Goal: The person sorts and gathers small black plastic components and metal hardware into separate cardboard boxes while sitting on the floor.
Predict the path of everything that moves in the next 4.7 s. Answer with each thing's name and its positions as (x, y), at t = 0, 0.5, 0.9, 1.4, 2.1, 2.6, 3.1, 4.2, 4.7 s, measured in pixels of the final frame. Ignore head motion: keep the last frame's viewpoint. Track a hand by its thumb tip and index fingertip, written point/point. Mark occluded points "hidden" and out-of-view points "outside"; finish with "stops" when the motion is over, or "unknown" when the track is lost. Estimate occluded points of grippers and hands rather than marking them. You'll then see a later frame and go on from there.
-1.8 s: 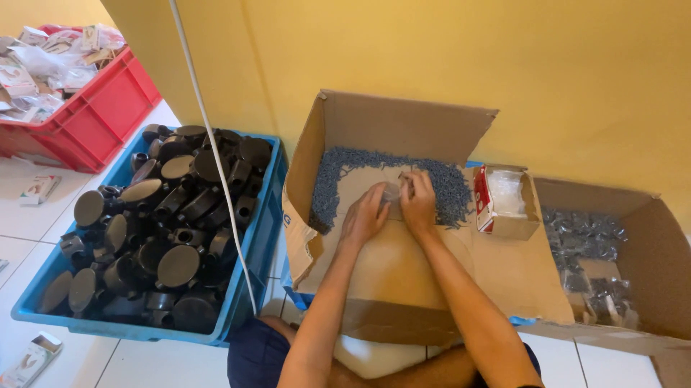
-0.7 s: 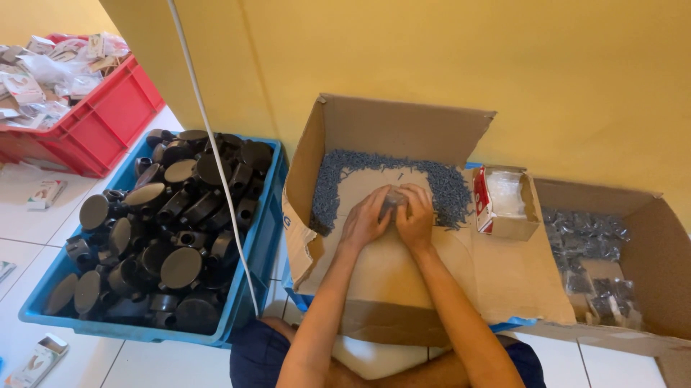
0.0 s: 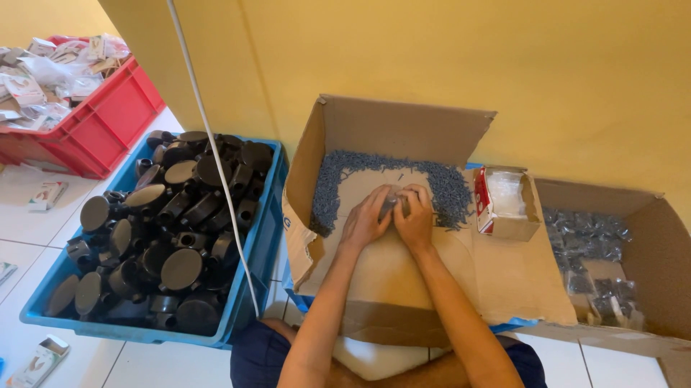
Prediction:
right hand: (400, 201)/(398, 194) (406, 196)/(402, 188) (414, 195)/(408, 189) (407, 198)/(403, 183) (409, 185)/(404, 171) (410, 182)/(407, 176) (404, 186)/(408, 185) (396, 191)/(396, 188) (416, 183)/(412, 180)

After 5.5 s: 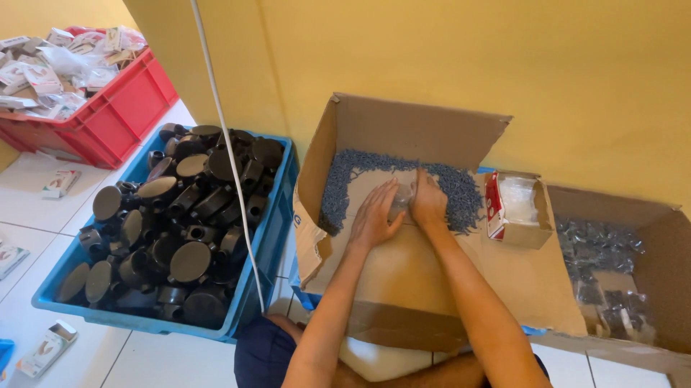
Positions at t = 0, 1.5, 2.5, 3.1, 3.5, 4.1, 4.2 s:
right hand: (414, 183)/(420, 168) (419, 174)/(421, 166) (421, 168)/(426, 167) (426, 189)/(429, 190) (419, 192)/(422, 191) (416, 190)/(413, 185) (414, 192)/(410, 185)

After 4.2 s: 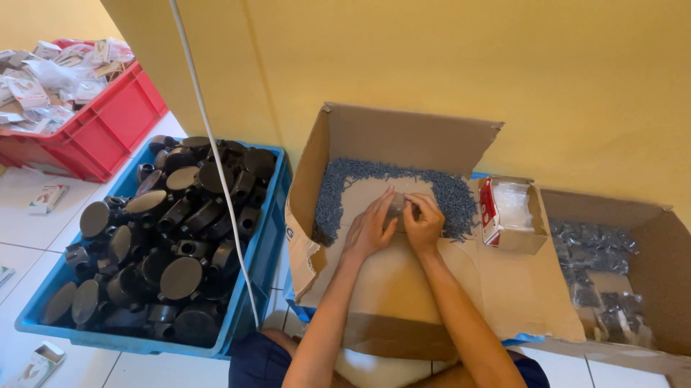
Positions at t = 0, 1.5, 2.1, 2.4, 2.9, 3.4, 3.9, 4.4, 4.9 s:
right hand: (409, 202)/(404, 195) (406, 200)/(399, 204) (449, 206)/(454, 199) (449, 206)/(453, 200) (451, 204)/(452, 200) (454, 203)/(454, 198) (437, 195)/(431, 191) (406, 200)/(405, 195) (406, 198)/(407, 196)

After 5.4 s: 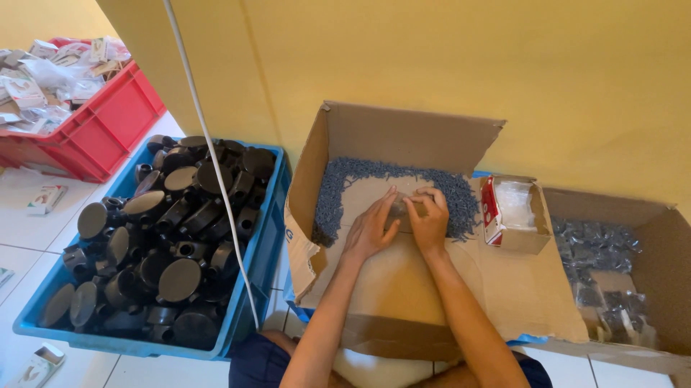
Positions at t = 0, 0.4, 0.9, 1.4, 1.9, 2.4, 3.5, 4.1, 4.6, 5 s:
right hand: (405, 198)/(410, 200) (417, 193)/(408, 198) (430, 194)/(429, 194) (452, 205)/(458, 196) (449, 204)/(454, 199) (449, 202)/(453, 201) (456, 198)/(460, 197) (443, 191)/(444, 191) (414, 198)/(421, 190) (408, 199)/(407, 195)

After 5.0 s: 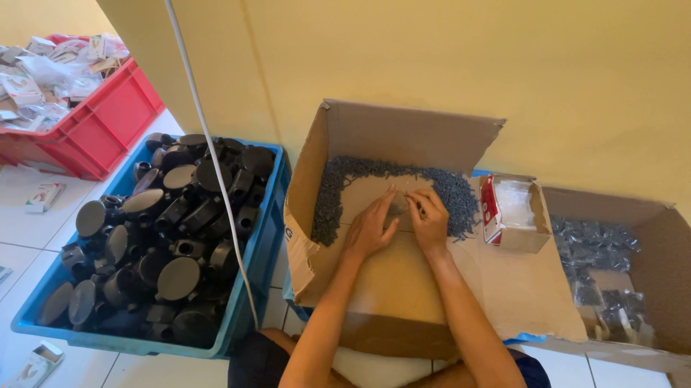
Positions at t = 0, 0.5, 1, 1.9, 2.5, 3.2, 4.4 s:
small clear plastic bag: (398, 204) (399, 206) (397, 209) (424, 217) (414, 211) (413, 213) (408, 212)
left hand: (397, 220)/(397, 191) (398, 220)/(399, 190) (398, 223)/(401, 191) (417, 234)/(423, 204) (406, 224)/(409, 199) stops
right hand: (407, 198)/(406, 194) (406, 199)/(405, 195) (402, 201)/(399, 197) (435, 227)/(432, 221) (435, 223)/(430, 219) (438, 219)/(433, 216) (415, 210)/(415, 202)

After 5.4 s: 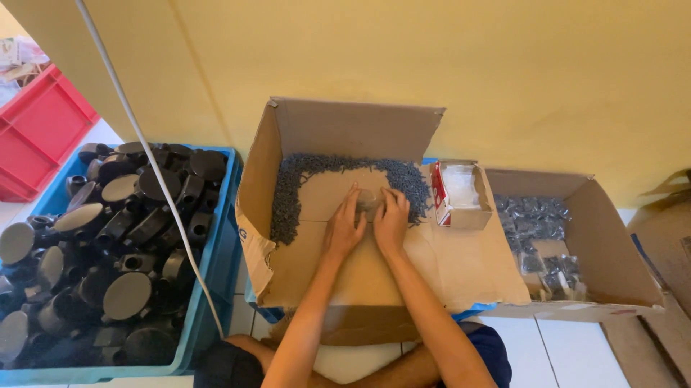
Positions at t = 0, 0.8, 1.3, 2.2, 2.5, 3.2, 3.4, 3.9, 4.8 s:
right hand: (384, 206)/(382, 191) (379, 207)/(374, 200) (382, 205)/(378, 195) (378, 198)/(375, 194) (376, 200)/(371, 196) (368, 201)/(365, 197) (370, 201)/(367, 197) (366, 201)/(365, 192) (380, 198)/(377, 192)

